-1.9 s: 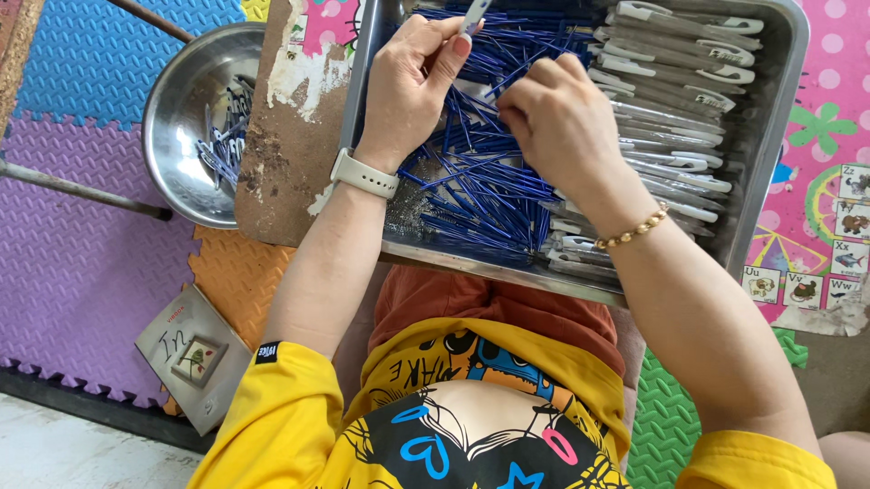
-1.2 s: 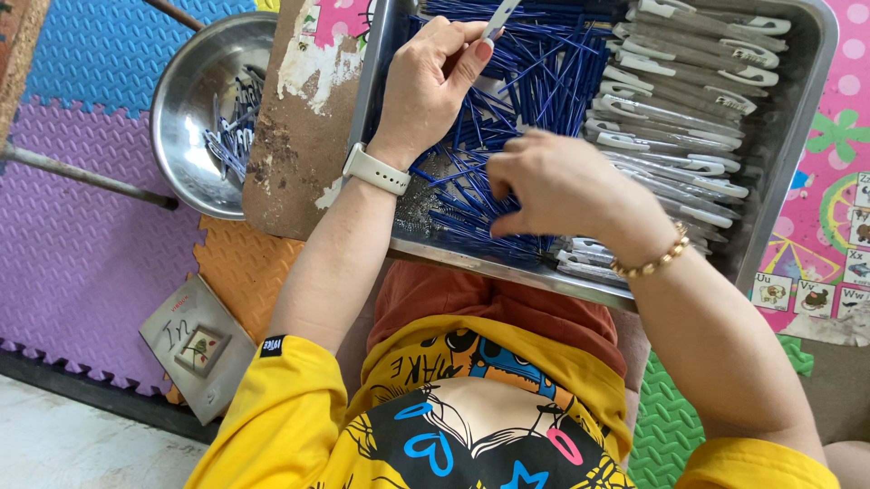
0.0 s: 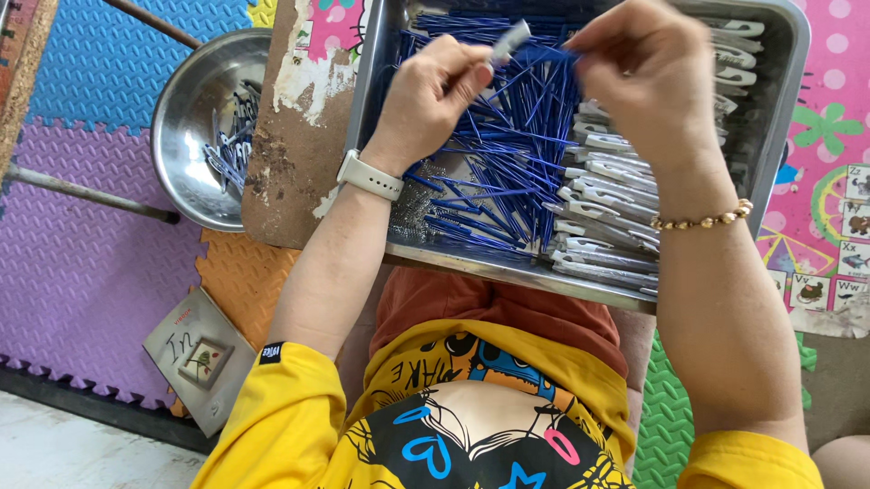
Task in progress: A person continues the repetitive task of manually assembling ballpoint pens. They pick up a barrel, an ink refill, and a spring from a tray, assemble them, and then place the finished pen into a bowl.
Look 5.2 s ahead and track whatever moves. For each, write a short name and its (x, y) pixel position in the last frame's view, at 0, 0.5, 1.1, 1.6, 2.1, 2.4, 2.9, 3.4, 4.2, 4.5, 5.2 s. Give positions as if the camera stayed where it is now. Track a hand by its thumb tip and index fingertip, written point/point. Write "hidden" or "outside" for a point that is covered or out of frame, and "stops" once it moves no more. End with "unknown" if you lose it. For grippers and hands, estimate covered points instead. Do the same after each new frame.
clear pen barrel with white clip: (500, 52) (504, 67) (506, 77) (511, 86) (514, 81) (516, 79) (513, 80) (511, 85) (501, 94) stops
blue pen plunger: (546, 53) (565, 44) hidden hidden hidden hidden hidden hidden hidden hidden hidden
left hand: (490, 70)/(500, 58) (496, 80)/(508, 68) (501, 87)/(513, 70) (505, 100)/(518, 85) (507, 94)/(520, 79) (509, 93)/(524, 80) (503, 89)/(524, 87) (504, 93)/(524, 94) stops
right hand: (582, 64)/(571, 50) (603, 36)/(593, 27) (543, 49)/(558, 56) (545, 59)/(548, 60) (551, 49)/(557, 53) (553, 46)/(561, 53) (554, 46)/(554, 51) (557, 41)/(553, 54) (544, 51)/(553, 38) (539, 57)/(545, 47) (547, 41)/(553, 51)

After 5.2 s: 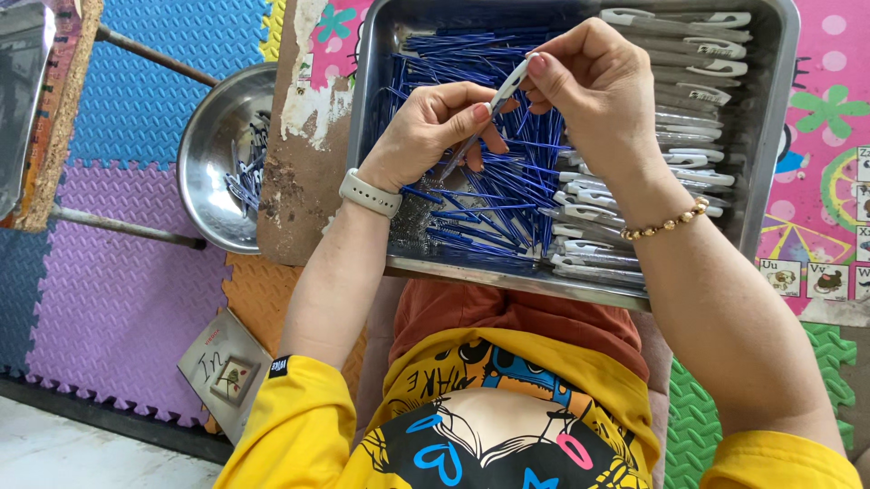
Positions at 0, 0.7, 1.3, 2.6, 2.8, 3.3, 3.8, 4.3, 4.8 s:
clear pen barrel with white clip: (491, 111) (488, 110) (492, 109) (199, 141) hidden hidden hidden hidden hidden
clear pen barrel with white clip: hidden hidden hidden hidden hidden (539, 51) (418, 63) hidden hidden
blue ink refill: hidden hidden hidden hidden hidden hidden hidden (471, 95) (442, 180)
left hand: (487, 111)/(512, 106) (484, 113)/(510, 105) (489, 113)/(514, 107) (195, 157)/(185, 131) (208, 117)/(197, 95) (489, 90)/(507, 54) (427, 65)/(438, 52) (421, 65)/(434, 81) (396, 71)/(404, 107)
right hand: (526, 56)/(534, 64) (518, 70)/(526, 60) (524, 60)/(532, 64) (582, 140)/(596, 130) (579, 66)/(586, 74) (570, 23)/(596, 38) (461, 152)/(487, 135) (495, 120)/(491, 106) (464, 202)/(471, 193)

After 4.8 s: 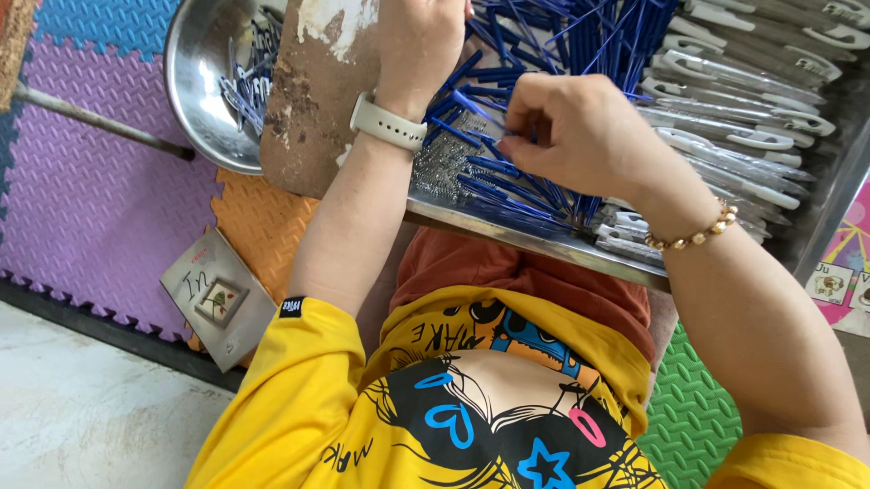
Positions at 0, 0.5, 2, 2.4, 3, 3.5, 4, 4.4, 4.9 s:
clear pen barrel with white clip: hidden hidden (554, 17) (553, 10) (560, 26) outside outside (555, 11) (554, 14)
blue ink refill: (487, 118) (447, 138) outside outside outside hidden hidden hidden hidden
right hand: (507, 148)/(517, 139) (467, 154)/(476, 147) outside outside (614, 2)/outside (558, 135)/(562, 113) outside outside outside

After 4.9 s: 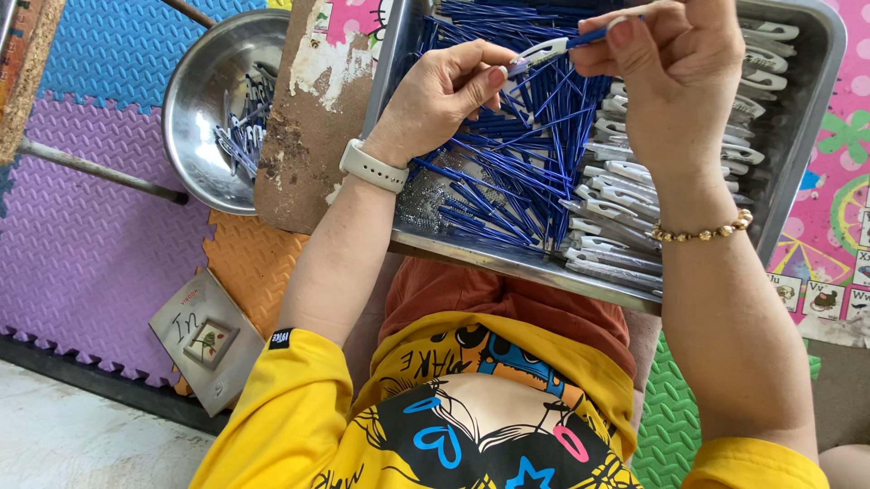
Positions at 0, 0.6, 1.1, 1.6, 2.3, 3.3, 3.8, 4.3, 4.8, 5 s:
left hand: (505, 77)/(523, 68) (509, 83)/(526, 64) (514, 86)/(531, 66) (515, 84)/(530, 63) (510, 85)/(528, 66) (508, 83)/(523, 81) (507, 84)/(524, 82) (511, 99)/(530, 73) stops
right hand: (614, 17)/(619, 6) (621, 12)/(629, 31) (576, 36)/(595, 60) (586, 29)/(584, 44) (580, 31)/(578, 43) (578, 34)/(573, 34) (572, 37)/(576, 41) (585, 27)/(582, 37) (574, 36)/(573, 46) (576, 34)/(575, 39)

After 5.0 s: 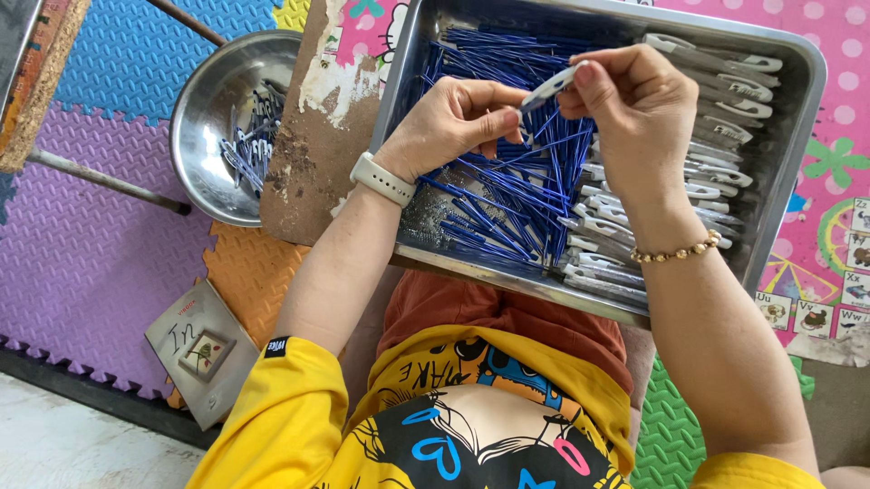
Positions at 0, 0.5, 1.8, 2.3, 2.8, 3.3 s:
clear pen barrel with white clip: (527, 105) (516, 113) (228, 109) hidden hidden hidden
clear pen barrel with white clip: hidden hidden hidden (574, 85) (478, 63) (497, 102)
left hand: (518, 118)/(536, 104) (517, 115)/(531, 115) (225, 122)/(222, 103) (400, 68)/(413, 70) (482, 76)/(490, 56) (514, 117)/(509, 112)
right hand: (576, 64)/(574, 68) (562, 76)/(562, 70) (620, 119)/(625, 108) (608, 40)/(638, 39) (549, 148)/(556, 130) (550, 126)/(554, 111)

